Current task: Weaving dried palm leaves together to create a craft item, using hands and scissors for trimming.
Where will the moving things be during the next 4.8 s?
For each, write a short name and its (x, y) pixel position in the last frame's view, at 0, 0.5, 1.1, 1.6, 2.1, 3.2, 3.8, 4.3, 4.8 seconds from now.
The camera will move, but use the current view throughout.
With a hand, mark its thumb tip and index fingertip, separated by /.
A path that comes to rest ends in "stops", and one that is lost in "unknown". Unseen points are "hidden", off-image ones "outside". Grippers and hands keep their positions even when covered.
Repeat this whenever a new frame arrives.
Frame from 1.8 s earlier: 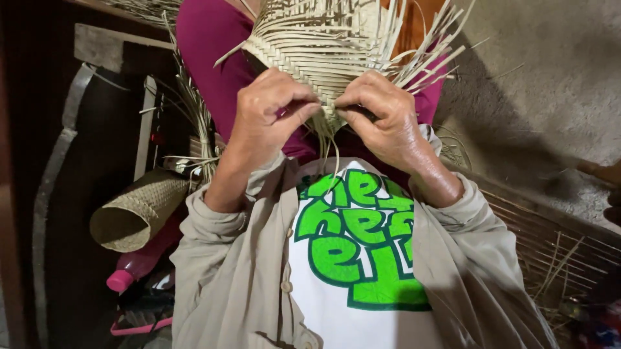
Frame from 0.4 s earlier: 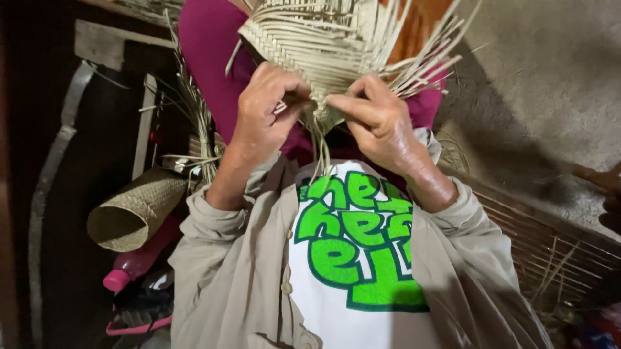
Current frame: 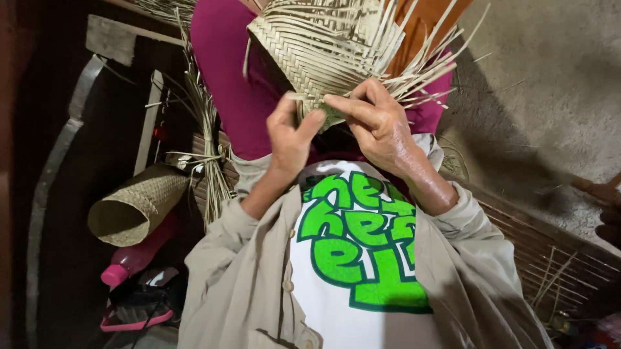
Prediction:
unfinished palm-leaf basket with loose strips: (320, 56) (329, 48) (332, 58) (331, 60) (339, 57) (342, 57) (340, 57) (330, 51) (323, 50)
left hand: (325, 111)/(313, 104) (332, 93)/(321, 95) (310, 95)/(316, 110) (319, 101)/(322, 114) (330, 102)/(332, 109) (324, 120)/(326, 116) (332, 125)/(330, 107) (307, 115)/(292, 97) (329, 108)/(323, 109)
right hand: (348, 111)/(328, 98) (402, 126)/(392, 109) (356, 123)/(339, 115) (358, 123)/(342, 120) (352, 120)/(352, 116) (352, 121)/(356, 116) (353, 121)/(351, 117) (358, 117)/(337, 103) (358, 123)/(336, 106)

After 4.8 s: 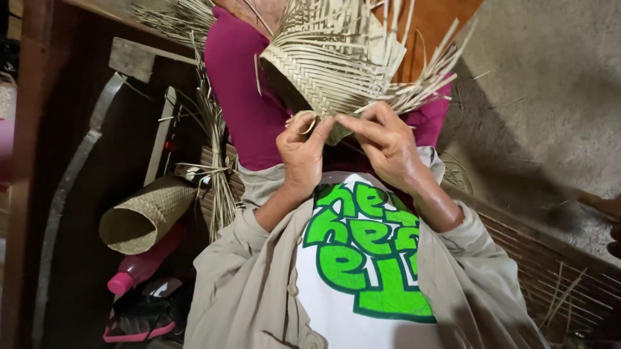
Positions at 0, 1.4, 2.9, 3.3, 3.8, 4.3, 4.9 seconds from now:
unfinished palm-leaf basket with loose strips: (328, 66) (329, 67) (340, 71) (342, 72) (340, 69) (342, 69) (335, 66)
left hand: (334, 120)/(327, 121) (315, 104)/(314, 105) (324, 130)/(329, 127) (334, 121)/(334, 117) (338, 130)/(333, 123) (343, 126)/(337, 117) (329, 120)/(321, 104)
right hand: (361, 133)/(340, 117) (358, 129)/(342, 118) (359, 130)/(352, 125) (359, 131)/(351, 128) (357, 130)/(356, 128) (358, 132)/(355, 128) (362, 128)/(343, 118)

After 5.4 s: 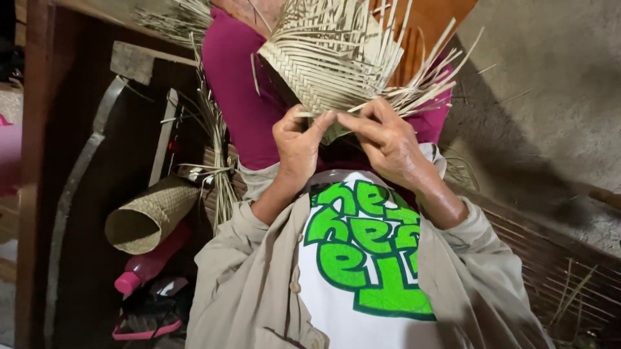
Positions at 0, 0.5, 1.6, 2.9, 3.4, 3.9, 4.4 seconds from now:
unfinished palm-leaf basket with loose strips: (328, 64) (326, 61) (337, 70) (342, 69) (340, 70) (339, 67) (325, 60)
left hand: (337, 113)/(325, 118) (329, 99)/(317, 103) (328, 108)/(332, 125) (327, 145)/(329, 149) (334, 127)/(335, 122) (340, 130)/(333, 117) (301, 125)/(300, 112)
right hand: (361, 131)/(339, 118) (412, 142)/(391, 126) (372, 132)/(352, 125) (358, 125)/(357, 122) (358, 127)/(360, 123) (358, 127)/(355, 122) (354, 126)/(333, 111)

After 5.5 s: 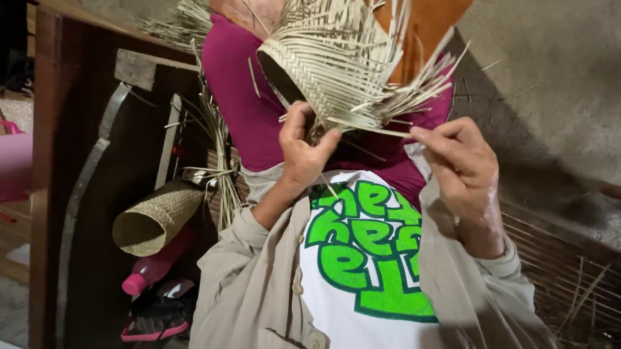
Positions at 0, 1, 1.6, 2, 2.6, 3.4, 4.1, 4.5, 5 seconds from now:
left hand: (339, 123)/(322, 115) (312, 107)/(313, 125) (333, 112)/(336, 120) (324, 127)/(318, 110) (333, 128)/(328, 126) (337, 131)/(331, 123) (291, 114)/(284, 112) (333, 121)/(324, 120) (334, 113)/(325, 111)
right hand: (424, 149)/(410, 132) (357, 130)/(340, 120) (354, 126)/(345, 124) (360, 128)/(354, 124) (357, 131)/(350, 129) (354, 131)/(352, 131) (359, 129)/(337, 116) (364, 134)/(343, 123) (427, 142)/(425, 125)

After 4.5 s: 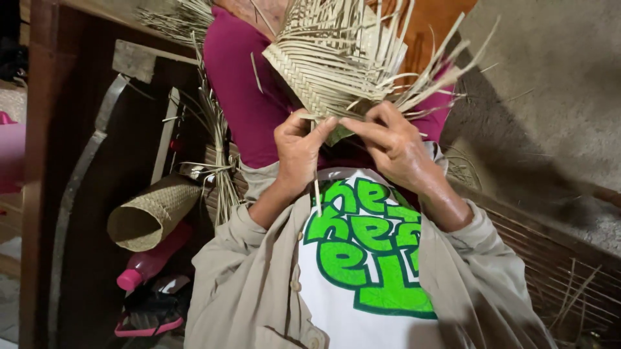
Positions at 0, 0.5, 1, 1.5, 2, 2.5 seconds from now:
unfinished palm-leaf basket with loose strips: (332, 66) (332, 67) (341, 72) stops
left hand: (335, 120)/(325, 118) (336, 112)/(327, 110) (329, 113)/(334, 124) (337, 114)/(342, 124) (340, 113)/(343, 121) (345, 117)/(349, 126)
right hand: (365, 133)/(345, 122) (428, 143)/(427, 126) (370, 134)/(353, 126) (367, 132)/(352, 128) (365, 129)/(358, 127) (363, 129)/(362, 127)

